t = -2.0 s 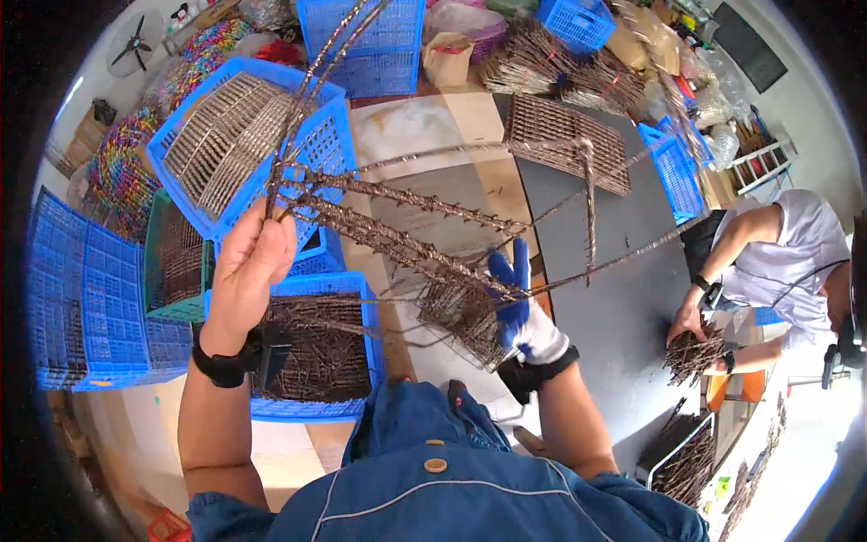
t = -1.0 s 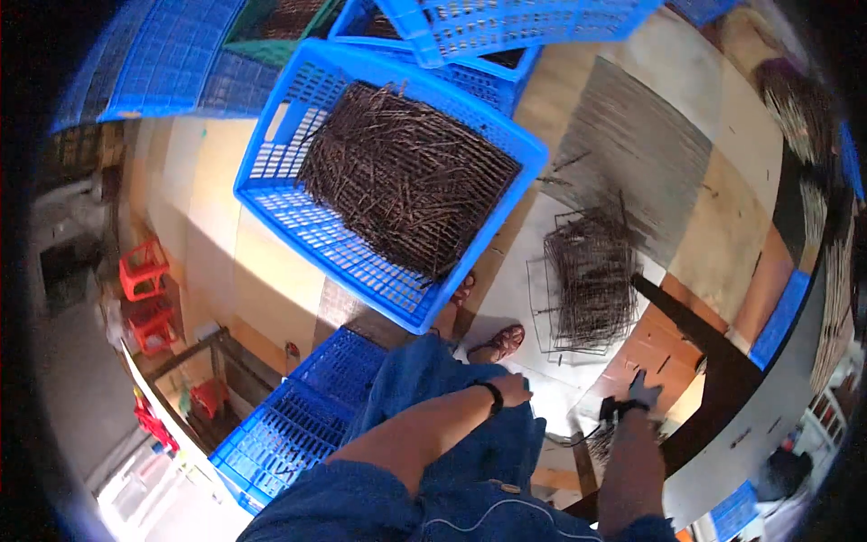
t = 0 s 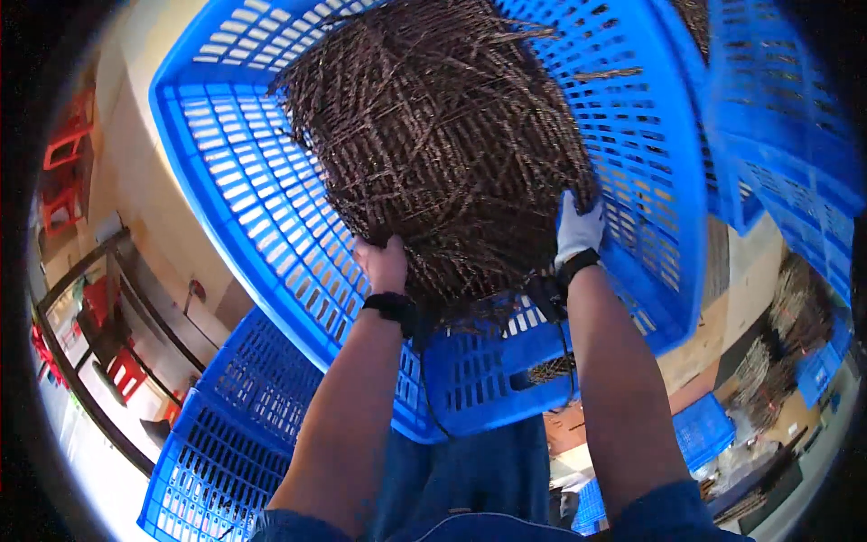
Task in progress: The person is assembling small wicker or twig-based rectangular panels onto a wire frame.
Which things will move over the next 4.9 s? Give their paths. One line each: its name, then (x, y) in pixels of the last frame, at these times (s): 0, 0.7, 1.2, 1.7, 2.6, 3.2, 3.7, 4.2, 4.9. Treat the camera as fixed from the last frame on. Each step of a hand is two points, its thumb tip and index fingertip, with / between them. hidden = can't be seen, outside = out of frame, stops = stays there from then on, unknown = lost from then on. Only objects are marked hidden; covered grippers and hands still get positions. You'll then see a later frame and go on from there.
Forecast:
left hand: (398, 236)/(365, 231) (422, 222)/(373, 205) (443, 238)/(422, 248) (462, 228)/(489, 231) (393, 216)/(355, 210) (466, 274)/(430, 280) (366, 145)/(345, 136) (391, 157)/(340, 124) (385, 190)/(374, 145)
right hand: (564, 189)/(602, 196) (481, 213)/(524, 164) (479, 233)/(513, 200) (477, 237)/(492, 217) (592, 213)/(588, 221) (542, 217)/(574, 202) (476, 150)/(530, 132) (476, 144)/(484, 126) (593, 210)/(603, 211)

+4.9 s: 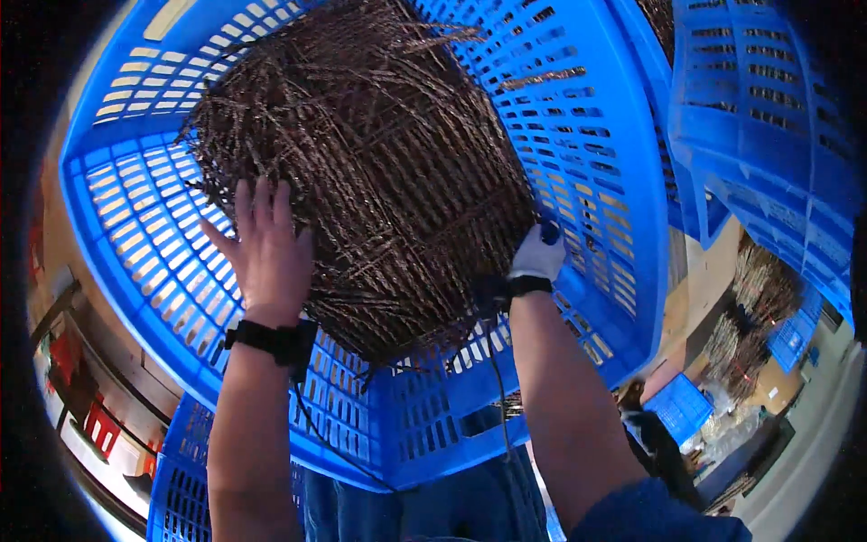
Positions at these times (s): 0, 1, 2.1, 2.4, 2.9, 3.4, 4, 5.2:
stack of brown wicker panels on wire frames: (450, 210) (451, 212) (450, 224) (446, 221) (449, 222) (461, 210) (459, 203) (467, 211)
left hand: (301, 237)/(283, 189) (434, 291)/(457, 262) (425, 319)/(439, 293) (427, 311)/(433, 304) (422, 310)/(431, 299) (421, 296)/(431, 284) (410, 279)/(423, 267) (422, 300)/(431, 286)
right hand: (535, 224)/(546, 224) (526, 244)/(548, 262) (521, 228)/(542, 229) (520, 215)/(541, 226) (521, 208)/(540, 210) (519, 272)/(513, 269) (541, 241)/(522, 252) (545, 265)/(523, 264)

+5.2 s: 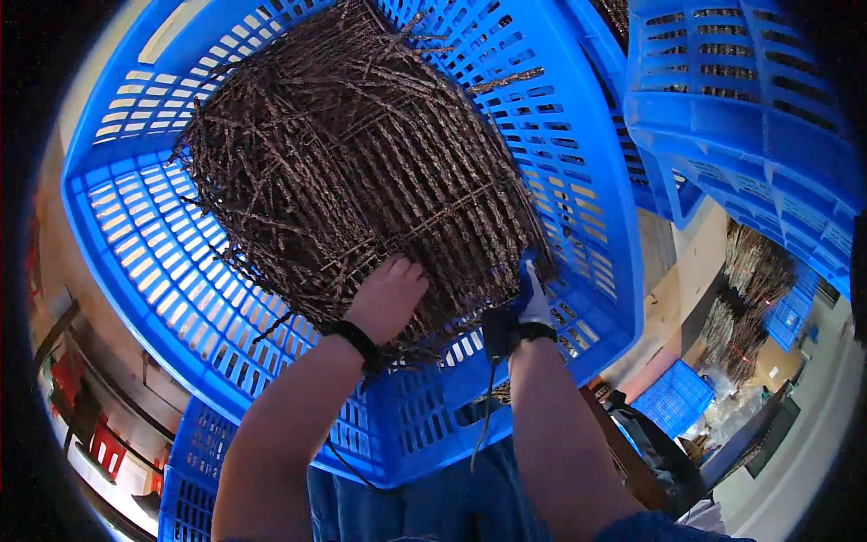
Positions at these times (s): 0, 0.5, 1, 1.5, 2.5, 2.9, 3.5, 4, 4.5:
stack of brown wicker panels on wire frames: (447, 214) (464, 210) (490, 220) (578, 392) outside outside outside outside outside
left hand: (410, 300)/(418, 287) (411, 316)/(427, 293) (396, 292)/(403, 287) (271, 337)/(395, 284) unknown
right hand: (528, 260)/(507, 261) (541, 289)/(546, 271) (609, 316)/(624, 279) (700, 484)/(721, 437) outside outside outside outside outside

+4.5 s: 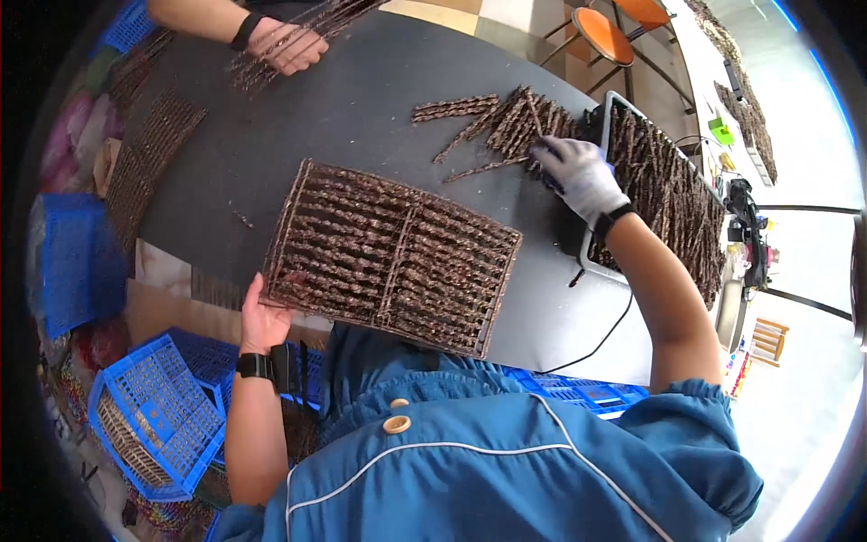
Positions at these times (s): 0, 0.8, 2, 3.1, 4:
stack of brown wicker panels on wire frames: (396, 260) (402, 268) (426, 260) (389, 226) (389, 217)
left hand: (260, 273)/(283, 266) (330, 285)/(349, 277) (376, 233)/(384, 212) (332, 201)/(348, 182) (418, 309)/(431, 290)
right hand: (552, 174)/(536, 149) (406, 270)/(420, 231) (424, 248)/(432, 211) (376, 258)/(396, 196) (387, 236)/(373, 199)

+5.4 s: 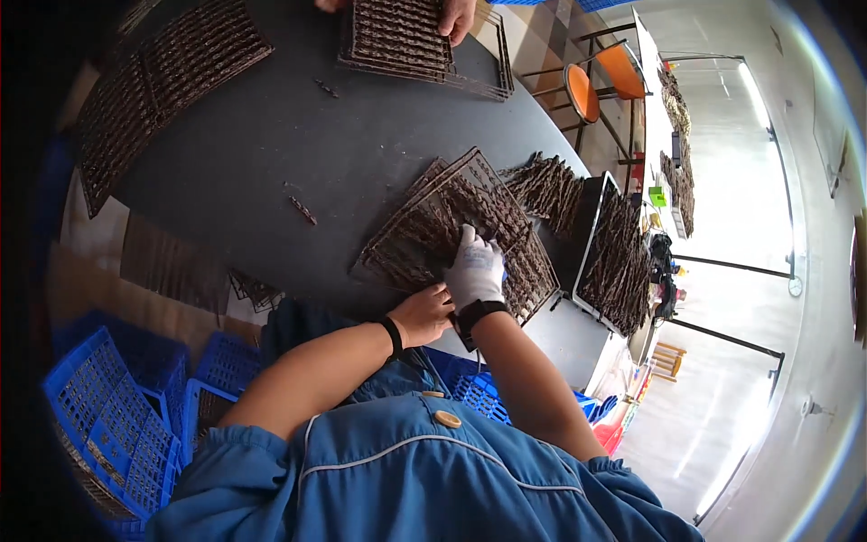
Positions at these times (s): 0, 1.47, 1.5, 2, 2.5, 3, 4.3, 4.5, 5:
stack of brown wicker panels on wire frames: (463, 244) (471, 249) (471, 251) (462, 256) (469, 257) (465, 252) (491, 246) (492, 251) (483, 252)
handful of brown twigs: (458, 237) (593, 239) (588, 237) (559, 220) hidden hidden hidden hidden hidden
handful of brown twigs: hidden hidden hidden hidden hidden (443, 250) (465, 229) (465, 229) (470, 218)
left hand: (445, 326)/(459, 319) (440, 325)/(461, 312) (440, 325)/(460, 313) (444, 328)/(460, 315) (384, 229)/(351, 214) (407, 237)/(378, 223) (432, 256)/(440, 239) (440, 275)/(442, 248) (450, 264)/(455, 261)
right hand: (446, 269)/(468, 227) (617, 223)/(609, 220) (614, 222)/(605, 221) (572, 201)/(561, 194) (545, 225)/(549, 189) (447, 254)/(449, 206) (467, 247)/(443, 211) (469, 258)/(451, 224) (459, 247)/(447, 206)

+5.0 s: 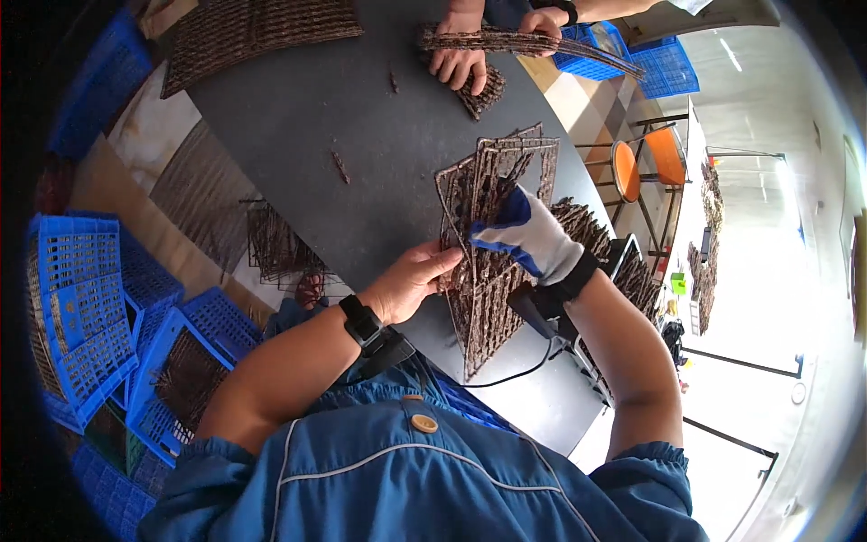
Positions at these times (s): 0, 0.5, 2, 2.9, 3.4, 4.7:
stack of brown wicker panels on wire frames: (494, 251) (465, 246) (471, 247) (467, 258) (464, 265) (474, 282)
handful of brown twigs: (490, 214) (451, 206) (441, 206) (440, 211) (444, 211) (472, 210)
left hand: (460, 253)/(465, 256) (440, 242)/(442, 251) (417, 237)/(431, 251) (425, 243)/(433, 243) (420, 244)/(429, 247) (449, 281)/(450, 275)
right hand: (472, 237)/(471, 199) (442, 224)/(442, 211) (432, 218)/(430, 198) (426, 228)/(452, 208) (422, 227)/(430, 221) (465, 240)/(477, 232)

